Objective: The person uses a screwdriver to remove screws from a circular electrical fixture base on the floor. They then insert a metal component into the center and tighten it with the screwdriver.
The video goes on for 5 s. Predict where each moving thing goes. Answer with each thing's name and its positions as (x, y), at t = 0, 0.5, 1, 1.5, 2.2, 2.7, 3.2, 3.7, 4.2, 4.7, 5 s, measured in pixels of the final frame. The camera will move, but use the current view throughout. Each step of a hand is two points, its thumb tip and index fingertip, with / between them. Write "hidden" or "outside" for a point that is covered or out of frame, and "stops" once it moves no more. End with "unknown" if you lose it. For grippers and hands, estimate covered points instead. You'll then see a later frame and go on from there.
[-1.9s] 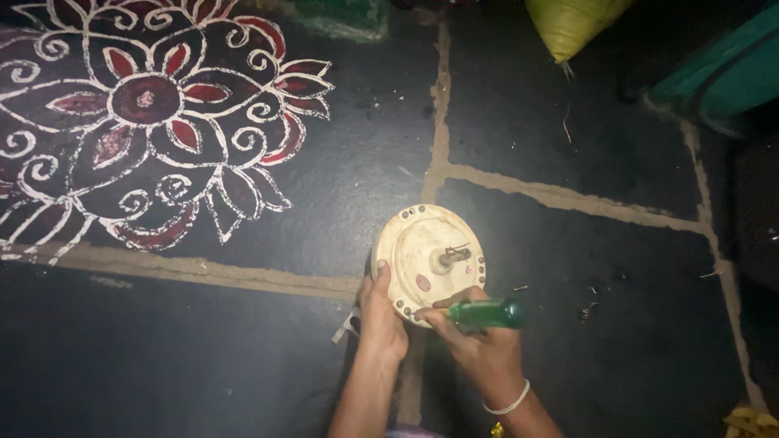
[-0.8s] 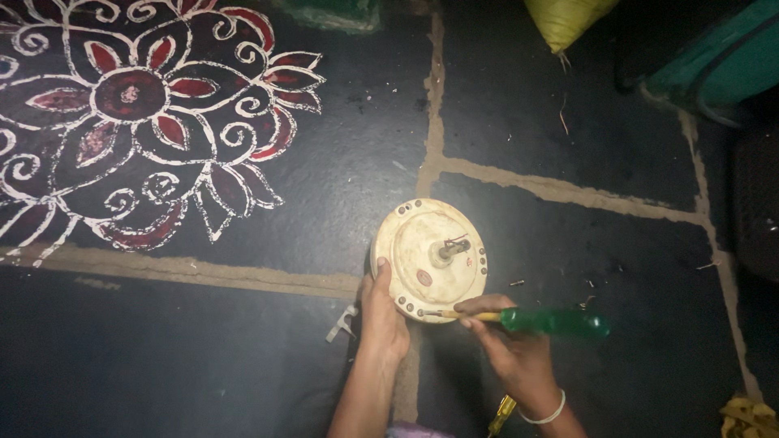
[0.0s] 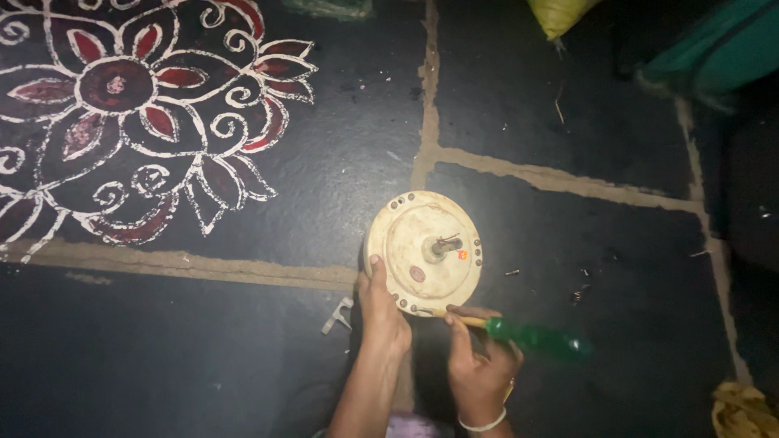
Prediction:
green-handled screwdriver with yellow shaft: (499, 327) (517, 302) (487, 293) (467, 298) (468, 303) (493, 314) (513, 315) (527, 326) (521, 331) (515, 328) (512, 341)
left hand: (375, 257)/(386, 245) (379, 256)/(389, 247) (379, 256)/(390, 243) (379, 256)/(390, 246) (377, 256)/(387, 247) (378, 256)/(384, 246) (392, 251)/(391, 248) (410, 247)/(406, 237) stops
right hand: (454, 316)/(459, 313) (468, 303)/(466, 295) (449, 299)/(444, 294) (430, 303)/(424, 294) (426, 301)/(433, 292) (499, 343)/(504, 309) (562, 344)/(526, 298) (554, 360)/(543, 319) (543, 361)/(532, 324) (579, 339)/(534, 308) (555, 373)/(539, 347)

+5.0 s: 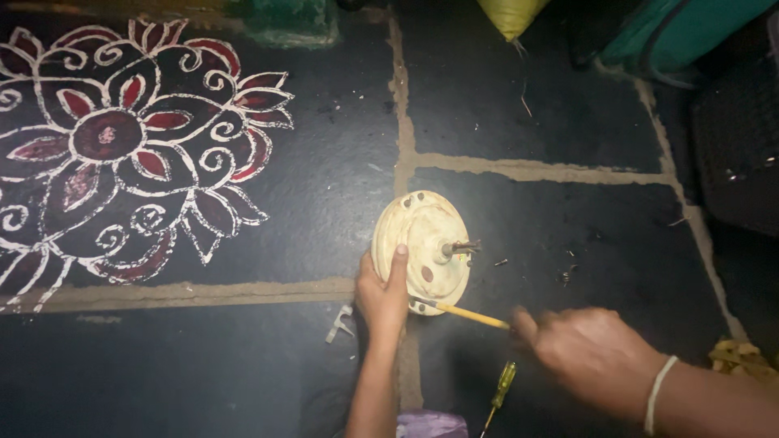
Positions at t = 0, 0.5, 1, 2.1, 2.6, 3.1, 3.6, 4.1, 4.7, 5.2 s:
round cream fan motor housing: (421, 252) (437, 266) (429, 256) (430, 257) (437, 246) stops
green-handled screwdriver with yellow shaft: (504, 325) (486, 343) (535, 291) (543, 294) (556, 309) (543, 293) (530, 292) (527, 291) (519, 314) (530, 313)
left hand: (401, 247)/(387, 243) (400, 250)/(395, 251) (368, 237)/(369, 230) (425, 287)/(399, 272) (421, 261)/(401, 242) (420, 261)/(398, 241) stops
right hand: (546, 348)/(529, 326) (481, 349)/(491, 347) (543, 308)/(538, 311) (547, 310)/(548, 298) (571, 330)/(564, 301) (583, 310)/(555, 284) (568, 306)/(539, 281) (567, 305)/(542, 283) (568, 334)/(534, 307) (555, 341)/(550, 317)

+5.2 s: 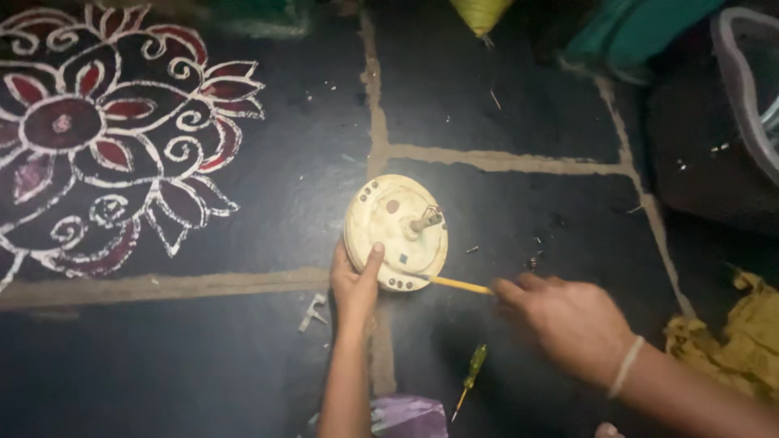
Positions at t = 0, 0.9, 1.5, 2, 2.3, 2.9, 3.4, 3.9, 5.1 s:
green-handled screwdriver with yellow shaft: (484, 290) (500, 294) (483, 303) (484, 310) (484, 324) (492, 296) (497, 295) (495, 295) (487, 300)
right hand: (507, 314)/(503, 292) (512, 311)/(508, 288) (522, 320)/(498, 295) (499, 326)/(500, 316) (494, 329)/(502, 341) (523, 310)/(509, 288) (540, 313)/(507, 286) (537, 311)/(508, 282) (536, 317)/(497, 283)

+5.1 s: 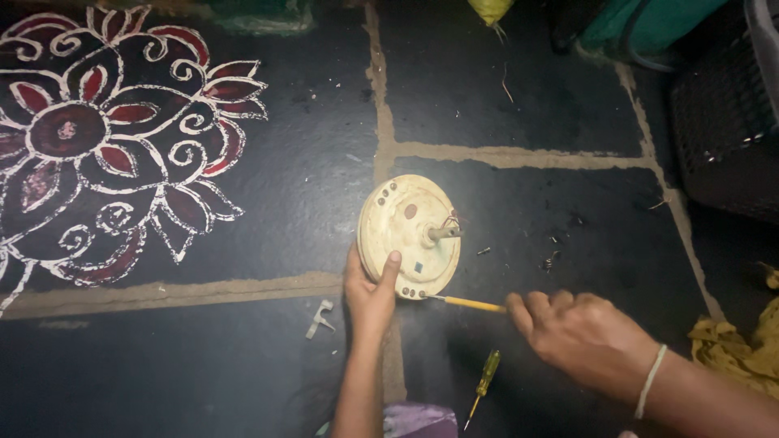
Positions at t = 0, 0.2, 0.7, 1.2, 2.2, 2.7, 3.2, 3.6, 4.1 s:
round cream fan motor housing: (409, 236) (412, 236) (412, 237) (418, 220) (398, 211) (387, 212) (395, 224) (401, 238) (395, 236)
green-handled screwdriver with yellow shaft: (504, 309) (500, 314) (507, 333) (536, 301) (516, 295) (523, 282) (548, 264) (558, 286) (536, 292)
left hand: (395, 253)/(371, 230) (401, 255)/(370, 231) (397, 256)/(372, 233) (395, 247)/(366, 224) (357, 246)/(324, 247) (387, 247)/(377, 239) (390, 247)/(371, 250) (401, 253)/(362, 245) (388, 250)/(355, 237)
right hand: (556, 328)/(515, 291) (545, 336)/(512, 301) (518, 349)/(520, 329) (551, 317)/(540, 315) (534, 314)/(521, 311) (534, 309)/(530, 290) (569, 288)/(566, 256) (579, 307)/(574, 278) (556, 311)/(553, 281)

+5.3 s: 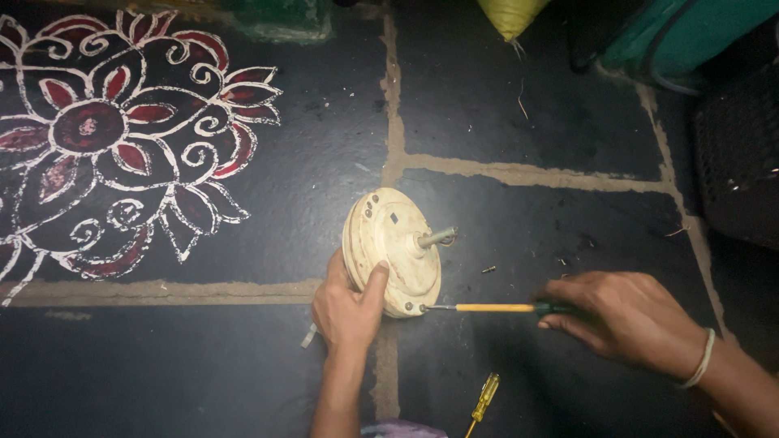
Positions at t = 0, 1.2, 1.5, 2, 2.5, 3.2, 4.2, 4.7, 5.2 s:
green-handled screwdriver with yellow shaft: (523, 308) (521, 312) (521, 317) (520, 316) (515, 323) (498, 355) (506, 314) (497, 307) (500, 327)
left hand: (382, 266)/(351, 245) (385, 267)/(355, 246) (382, 267)/(352, 246) (379, 264)/(352, 245) (376, 265)/(343, 252) (382, 270)/(346, 248) (369, 262)/(335, 253) stops
right hand: (548, 326)/(538, 299) (553, 316)/(552, 294) (565, 335)/(553, 303) (569, 339)/(550, 302) (568, 332)/(530, 299) (509, 378)/(525, 358) (532, 326)/(524, 303) (542, 317)/(515, 293) (539, 337)/(528, 314)

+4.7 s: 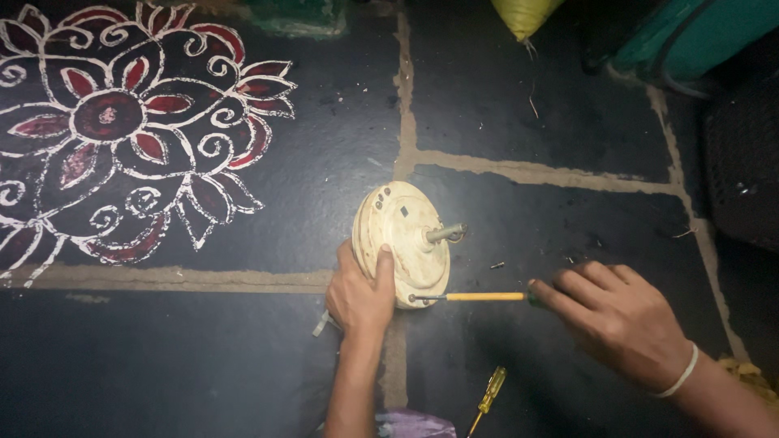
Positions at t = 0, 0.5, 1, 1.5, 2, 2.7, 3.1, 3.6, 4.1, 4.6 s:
green-handled screwdriver with yellow shaft: (514, 296) (514, 317) (516, 308) (514, 314) (514, 310) (504, 323) (503, 341) (529, 320) (514, 315) (499, 333)
left hand: (388, 251)/(354, 238) (389, 251)/(354, 239) (391, 253)/(357, 242) (390, 252)/(357, 241) (391, 255)/(356, 243) (394, 257)/(357, 240) (380, 253)/(353, 255) (362, 251)/(351, 253) (349, 251)/(342, 260) (359, 252)/(339, 248)
right hand: (557, 305)/(532, 281) (552, 326)/(542, 305) (554, 329)/(545, 295) (554, 336)/(542, 303) (545, 328)/(535, 297) (557, 344)/(519, 308) (507, 361)/(509, 335) (539, 343)/(547, 317) (529, 338)/(538, 319) (508, 355)/(515, 340)

